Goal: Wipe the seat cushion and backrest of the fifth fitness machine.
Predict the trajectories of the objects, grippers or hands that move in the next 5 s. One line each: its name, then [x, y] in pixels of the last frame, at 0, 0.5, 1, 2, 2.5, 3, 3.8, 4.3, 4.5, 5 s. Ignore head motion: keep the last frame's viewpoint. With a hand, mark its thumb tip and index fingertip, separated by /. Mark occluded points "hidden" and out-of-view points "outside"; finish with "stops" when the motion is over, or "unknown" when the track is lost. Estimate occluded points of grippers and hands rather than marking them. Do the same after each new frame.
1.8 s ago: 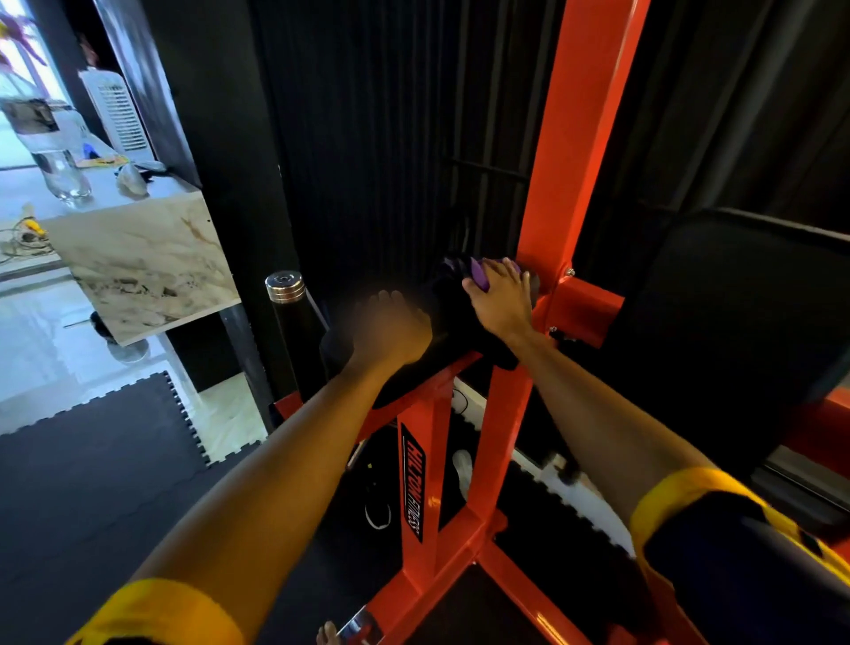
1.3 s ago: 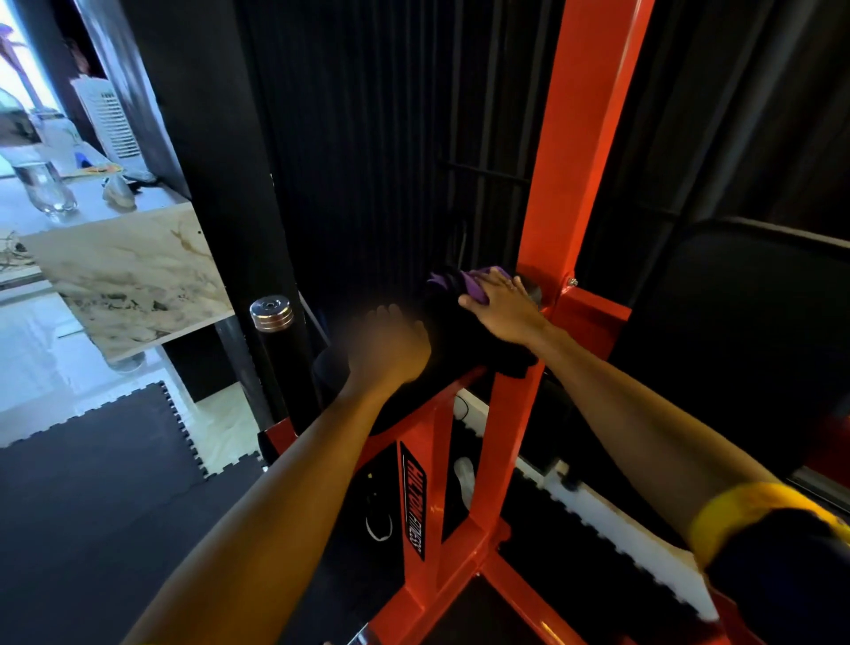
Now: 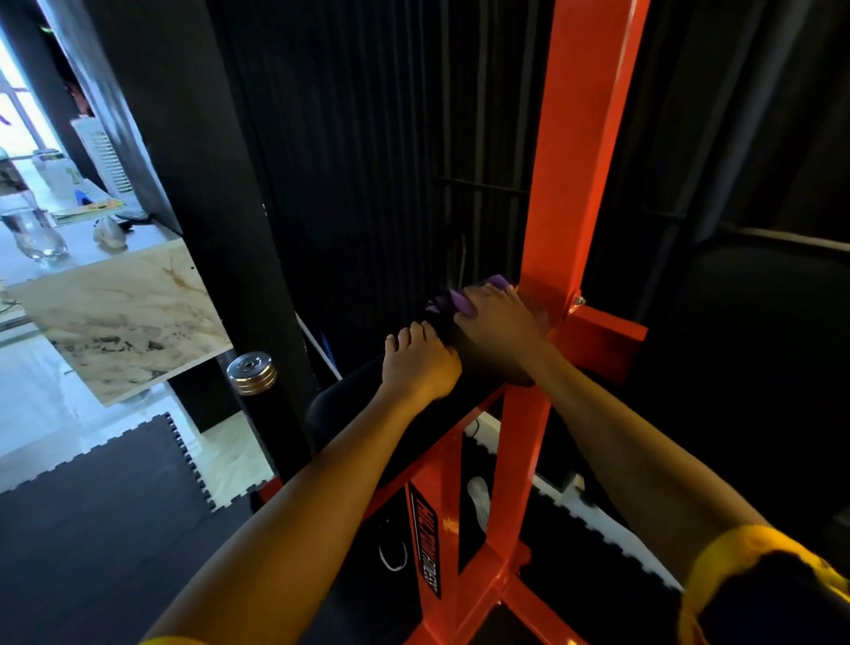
purple and black cleaning cloth: [471, 298] [483, 276] [539, 295] [528, 340] [528, 331] [540, 318] outside outside outside outside
left hand: [445, 345]/[422, 323] [474, 325]/[451, 305] [474, 323]/[453, 305] [473, 328]/[453, 309] [474, 331]/[457, 307] [477, 333]/[466, 306] [842, 447]/[836, 473] outside outside outside
right hand: [461, 315]/[467, 307] [476, 279]/[495, 285] [534, 289]/[537, 296] [504, 351]/[539, 337] [494, 346]/[523, 332] [527, 327]/[546, 319] outside outside outside outside

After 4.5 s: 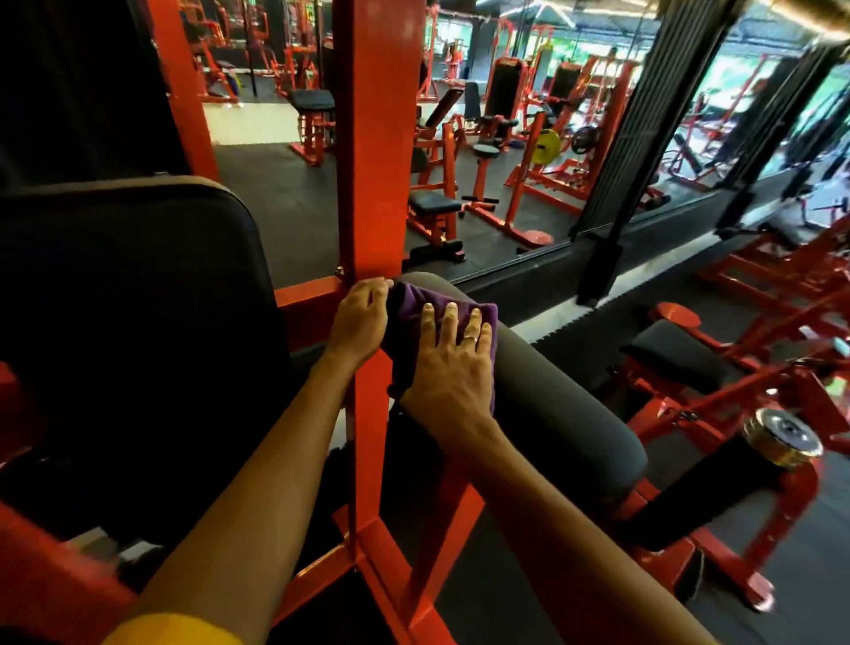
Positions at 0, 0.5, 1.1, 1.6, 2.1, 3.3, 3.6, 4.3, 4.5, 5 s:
purple and black cleaning cloth: [438, 323] [413, 316] [448, 282] [429, 258] [468, 287] [472, 358] [439, 334] [504, 369] [508, 401] [542, 393]
left hand: [378, 285]/[394, 288] [368, 275]/[384, 285] [365, 275]/[389, 288] [374, 281]/[391, 292] [411, 284]/[419, 275] [405, 286]/[415, 279] [401, 292]/[407, 282] [427, 317]/[429, 312] [460, 342]/[479, 317] [495, 348]/[509, 322]
right hand: [396, 372]/[433, 298] [405, 354]/[429, 295] [431, 284]/[451, 290] [412, 267]/[431, 282] [446, 289]/[463, 310] [424, 382]/[446, 320] [425, 376]/[445, 321] [467, 376]/[505, 330] [464, 425]/[508, 371] [514, 393]/[548, 365]

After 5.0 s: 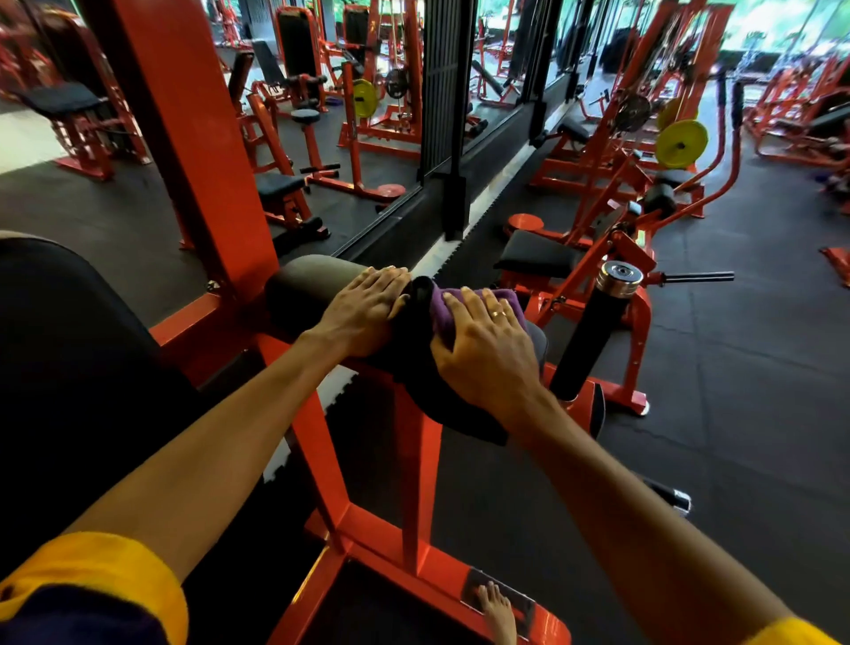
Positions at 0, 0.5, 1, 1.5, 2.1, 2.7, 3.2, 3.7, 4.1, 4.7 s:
purple and black cleaning cloth: [454, 319] [476, 299] [491, 308] [492, 355] [459, 345] [329, 295] [279, 287] [128, 448] [81, 455] [68, 459]
left hand: [402, 298]/[403, 272] [405, 296]/[409, 272] [405, 296]/[409, 273] [406, 297]/[409, 271] [396, 295]/[405, 272] [269, 290]/[274, 276] [218, 307]/[235, 310] [59, 433]/[51, 420] outside outside
right hand: [432, 328]/[450, 295] [466, 302]/[504, 303] [475, 306]/[520, 303] [460, 410]/[501, 333] [436, 402]/[444, 326] [295, 322]/[279, 269] [251, 317]/[210, 283] [114, 463]/[41, 379] [87, 402]/[47, 381] [39, 423]/[10, 402]

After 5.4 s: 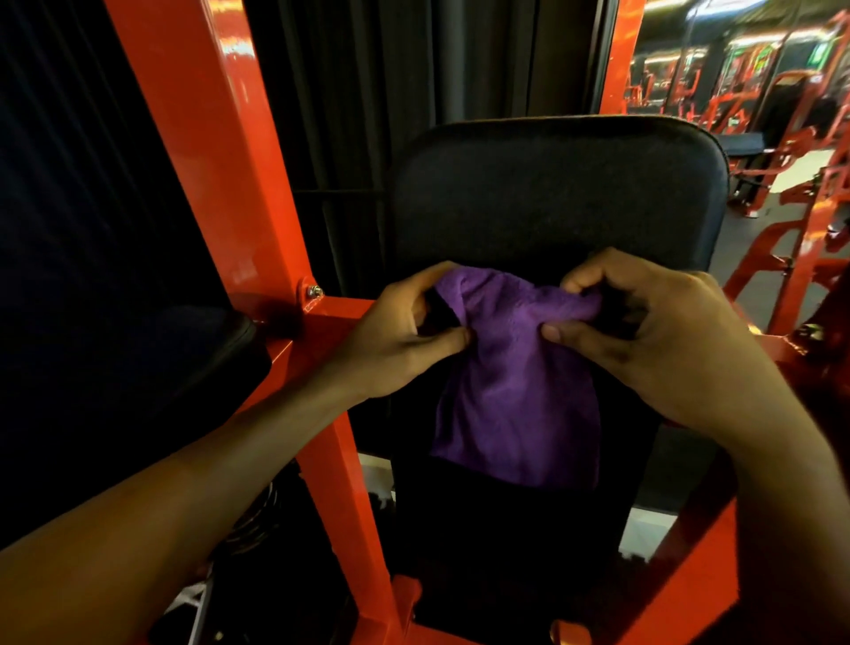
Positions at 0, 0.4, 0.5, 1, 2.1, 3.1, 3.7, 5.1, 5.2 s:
purple and black cleaning cloth: [518, 379] [521, 384] [522, 388] [516, 385] outside hidden hidden hidden hidden
left hand: [467, 334]/[474, 287] [467, 336]/[474, 282] [468, 338]/[477, 283] [471, 345]/[476, 282] outside unknown
right hand: [549, 330]/[556, 292] [558, 343]/[561, 305] [561, 345]/[564, 307] [544, 325]/[568, 307] outside unknown

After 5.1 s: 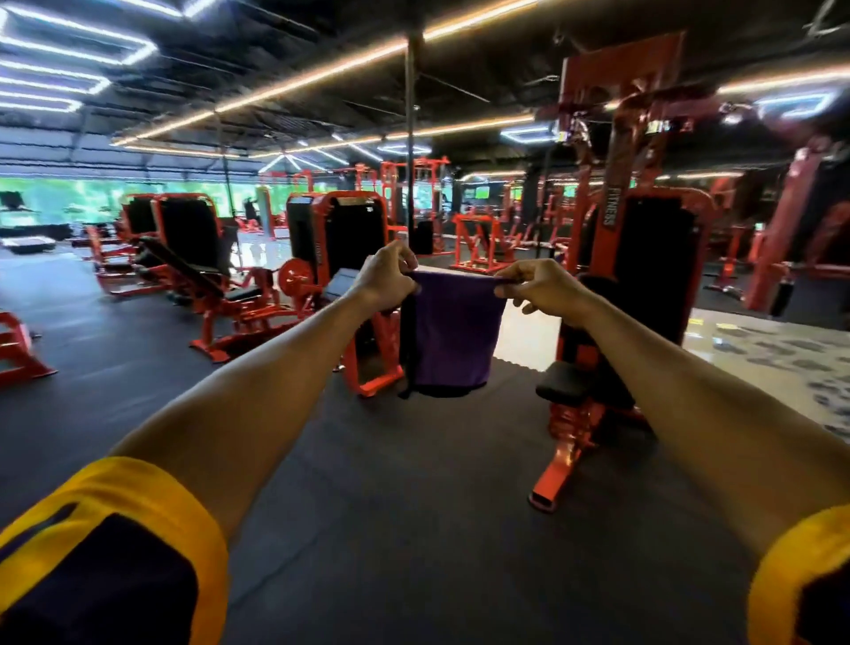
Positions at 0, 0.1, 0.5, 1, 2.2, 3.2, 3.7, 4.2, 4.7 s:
purple and black cleaning cloth: [452, 330] [460, 323] [503, 312] [516, 286] [561, 282] [595, 274] [599, 276] [600, 277] [617, 289]
left hand: [417, 292]/[413, 269] [433, 287]/[429, 265] [477, 283]/[476, 268] [497, 265]/[498, 253] [553, 268]/[554, 264] [584, 266]/[584, 268] [585, 275]/[588, 276] [585, 273]/[591, 276] [591, 276]/[603, 275]
right hand: [498, 292]/[496, 285] [506, 285]/[507, 279] [532, 276]/[534, 273] [540, 262]/[542, 260] [577, 271]/[579, 268] [582, 276]/[596, 272] [586, 274]/[601, 277] [589, 274]/[601, 276] [623, 280]/[622, 289]

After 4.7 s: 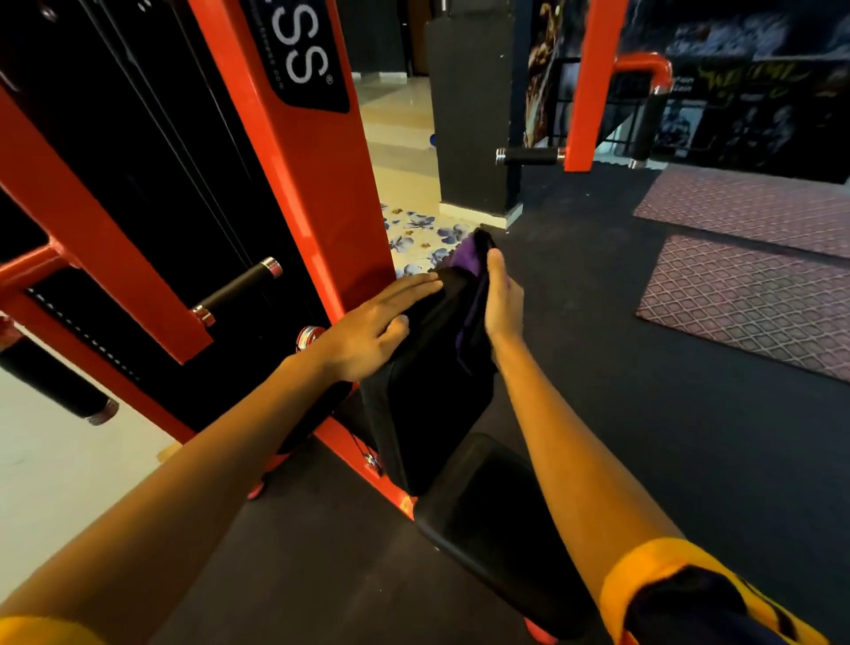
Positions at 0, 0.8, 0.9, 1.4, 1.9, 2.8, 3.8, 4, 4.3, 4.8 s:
purple and black cleaning cloth: [473, 286] [480, 334] [458, 338] [465, 319] [449, 334] [381, 396] [438, 407] [479, 335] [468, 368] [477, 344]
left hand: [404, 315]/[436, 284] [416, 315]/[450, 286] [420, 313]/[451, 286] [423, 306]/[457, 288] [422, 308]/[457, 291] [431, 303]/[463, 287] [433, 302]/[463, 275] [435, 302]/[464, 272] [444, 297]/[468, 270] [459, 296]/[474, 263]
right hand: [487, 257]/[467, 279] [467, 315]/[483, 313] [439, 342]/[466, 326] [462, 334]/[480, 309] [443, 342]/[469, 317] [360, 377]/[408, 369] [439, 372]/[471, 367] [457, 338]/[479, 328] [445, 372]/[478, 355] [456, 360]/[486, 335]

